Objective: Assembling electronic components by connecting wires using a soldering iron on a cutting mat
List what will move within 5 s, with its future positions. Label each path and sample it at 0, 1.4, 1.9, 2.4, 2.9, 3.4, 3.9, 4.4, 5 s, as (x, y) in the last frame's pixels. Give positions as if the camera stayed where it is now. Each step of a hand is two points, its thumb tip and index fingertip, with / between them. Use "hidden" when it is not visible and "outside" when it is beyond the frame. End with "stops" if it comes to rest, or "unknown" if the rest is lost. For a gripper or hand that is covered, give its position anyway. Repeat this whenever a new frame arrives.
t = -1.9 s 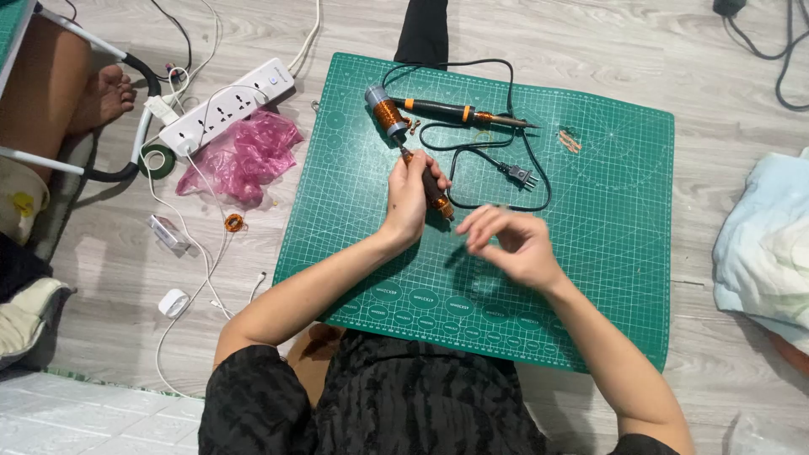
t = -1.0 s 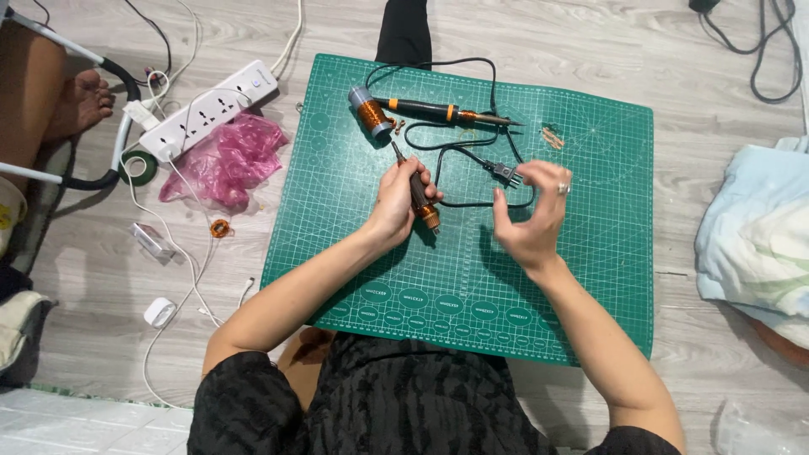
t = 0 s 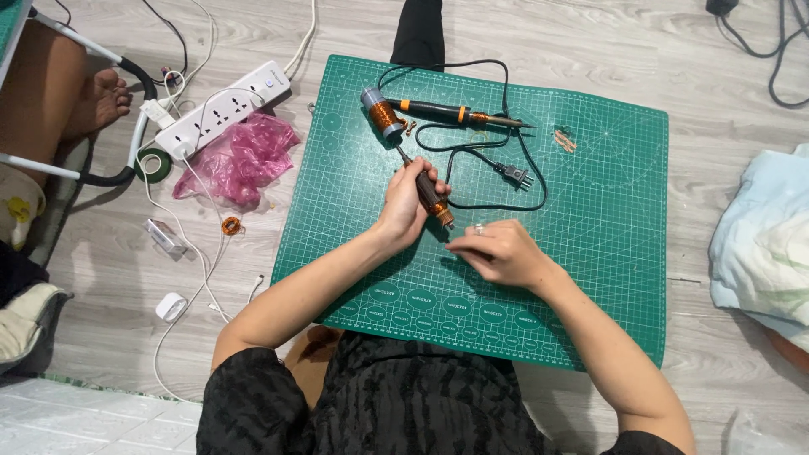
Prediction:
left hand: (418, 158)/(425, 168) (422, 160)/(431, 169) (427, 159)/(437, 169) (430, 161)/(438, 171) (425, 162)/(433, 172) (419, 153)/(418, 162) (438, 167)/(443, 174) (424, 159)/(430, 168) (425, 163)/(430, 170)
right hand: (458, 247)/(450, 247) (520, 198)/(516, 200) (488, 214)/(483, 200) (475, 226)/(472, 232) (552, 180)/(548, 181) (558, 186)/(591, 206) (574, 164)/(596, 128) (551, 179)/(551, 142) (452, 238)/(453, 228)

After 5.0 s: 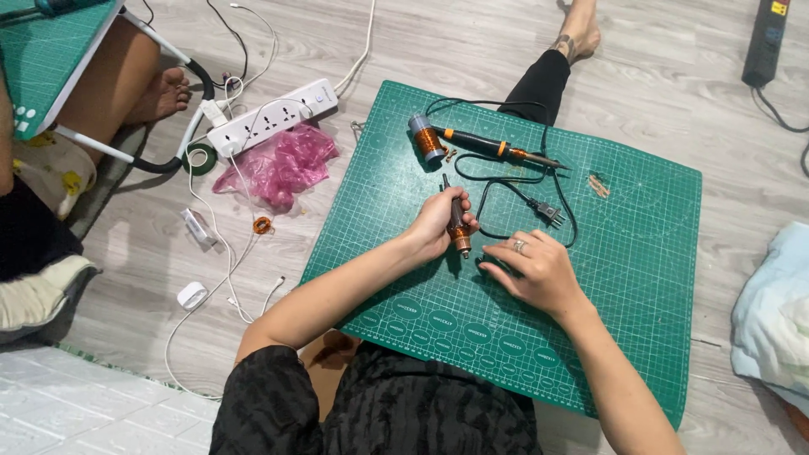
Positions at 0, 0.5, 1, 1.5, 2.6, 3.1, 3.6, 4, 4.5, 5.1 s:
dark-handled screwdriver wound with copper wire: (456, 219) (457, 213) (455, 213) (457, 217) (458, 217) (469, 221) (462, 219) (462, 219) (435, 192) (413, 172)
left hand: (462, 188)/(466, 196) (452, 183)/(461, 192) (458, 186)/(460, 191) (462, 187)/(464, 193) (462, 189)/(465, 196) (473, 190)/(476, 198) (464, 187)/(470, 195) (465, 192)/(466, 198) (446, 161)/(444, 164) (431, 141)/(426, 149)
right hand: (484, 262)/(486, 253) (479, 269)/(472, 268) (558, 224)/(551, 220) (492, 249)/(488, 242) (555, 223)/(557, 221) (520, 241)/(517, 215) (473, 272)/(473, 272) (566, 221)/(564, 222) (632, 208)/(659, 254) (674, 220)/(675, 201)

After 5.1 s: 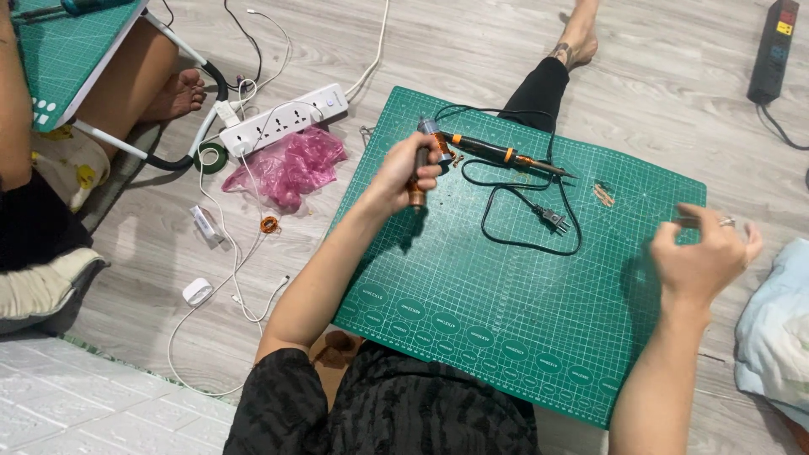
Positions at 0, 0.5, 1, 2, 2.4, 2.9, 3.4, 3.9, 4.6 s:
dark-handled screwdriver wound with copper wire: (420, 171) (464, 231) (500, 242) (510, 245) (518, 272) (513, 249) (515, 246) (516, 265) (513, 247)
left hand: (438, 141)/(433, 149) (488, 217)/(485, 230) (517, 244)/(514, 247) (526, 256)/(521, 244) (532, 289)/(535, 260) (531, 255)/(530, 248) (526, 243)/(524, 239) (537, 278)/(540, 253) (537, 257)/(534, 249)
right hand: (677, 225)/(679, 206) (697, 231)/(692, 232) (526, 245)/(527, 229) (528, 246)/(527, 249) (544, 250)/(546, 247) (542, 248)/(543, 251) (546, 255)/(535, 251) (540, 248)/(545, 247) (540, 244)/(544, 250)

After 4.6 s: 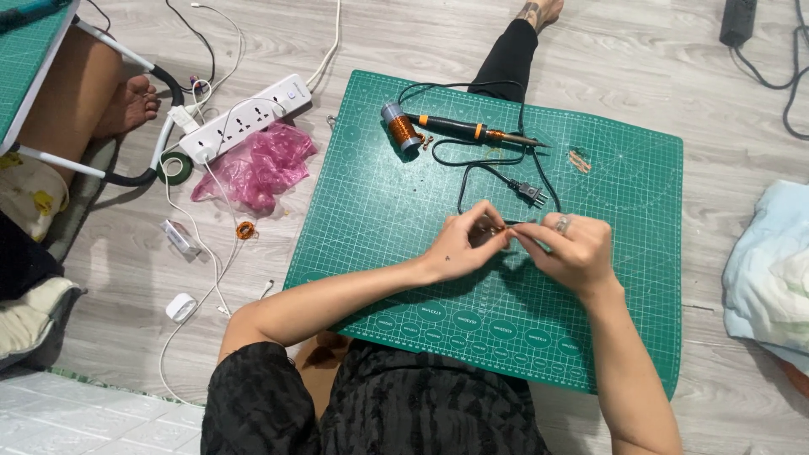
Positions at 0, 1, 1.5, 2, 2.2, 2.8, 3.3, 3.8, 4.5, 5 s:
dark-handled screwdriver wound with copper wire: (488, 231) (493, 254) (487, 223) (492, 244) (490, 247) (492, 252) (483, 222) (494, 247) (485, 225) (481, 222)
left hand: (513, 239)/(510, 231) (513, 268)/(515, 233) (492, 214)/(495, 216) (510, 246)/(508, 243) (512, 257)/(506, 240) (514, 262)/(515, 251) (492, 214)/(491, 213) (512, 256)/(510, 216) (507, 232)/(502, 224) (495, 217)/(496, 210)
right hand: (514, 227)/(519, 232) (522, 220)/(528, 225) (518, 235)/(517, 237) (525, 237)/(510, 232) (521, 230)/(509, 228) (521, 224)/(524, 228) (520, 231)/(507, 230) (520, 224)/(523, 226) (522, 234)/(524, 239) (515, 244)/(500, 241)

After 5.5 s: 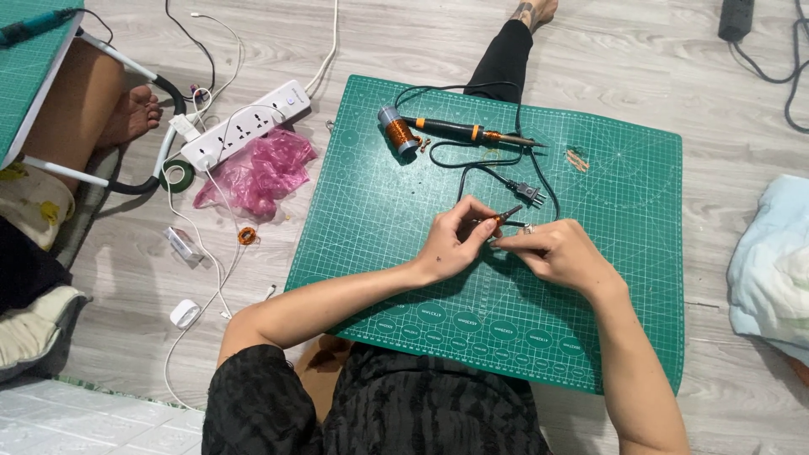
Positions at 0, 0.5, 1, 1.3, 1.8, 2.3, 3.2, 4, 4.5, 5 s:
dark-handled screwdriver wound with copper wire: (480, 226) (489, 242) (490, 252) (479, 224) (482, 231) (490, 253) (481, 221) (488, 236) (482, 225) (490, 256)
left hand: (496, 221)/(499, 218) (505, 246)/(508, 240) (510, 264)/(507, 251) (487, 220)/(488, 216) (491, 226)/(494, 218) (506, 263)/(510, 226) (486, 213)/(487, 210) (504, 237)/(506, 230) (487, 217)/(489, 212) (511, 264)/(512, 224)
right hand: (512, 244)/(495, 246) (515, 224)/(513, 222) (515, 230)/(546, 240) (513, 232)/(513, 239) (516, 231)/(504, 235) (513, 231)/(542, 235) (510, 247)/(510, 252) (523, 223)/(528, 227) (517, 234)/(502, 232) (513, 226)/(536, 231)

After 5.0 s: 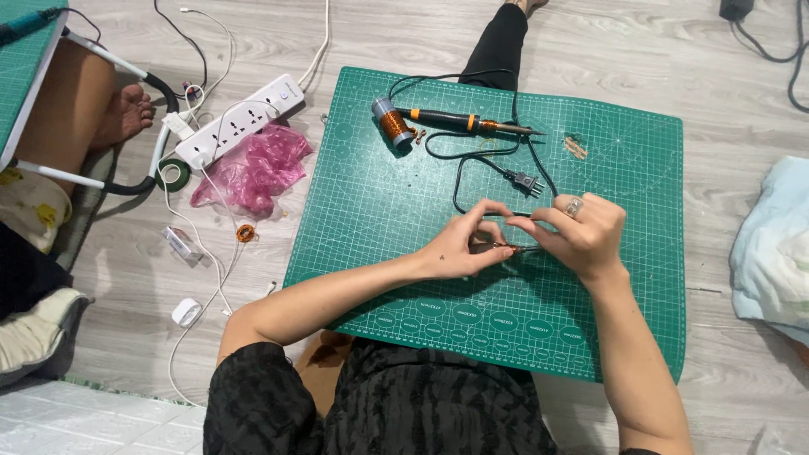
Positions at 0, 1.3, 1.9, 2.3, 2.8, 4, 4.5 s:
dark-handled screwdriver wound with copper wire: (489, 248) (493, 251) (493, 253) (491, 252) (489, 254) (486, 258) (476, 225)
left hand: (510, 255)/(511, 215) (509, 263)/(505, 219) (511, 268)/(516, 227) (513, 264)/(510, 249) (512, 264)/(512, 250) (506, 267)/(504, 234) (496, 229)/(490, 224)

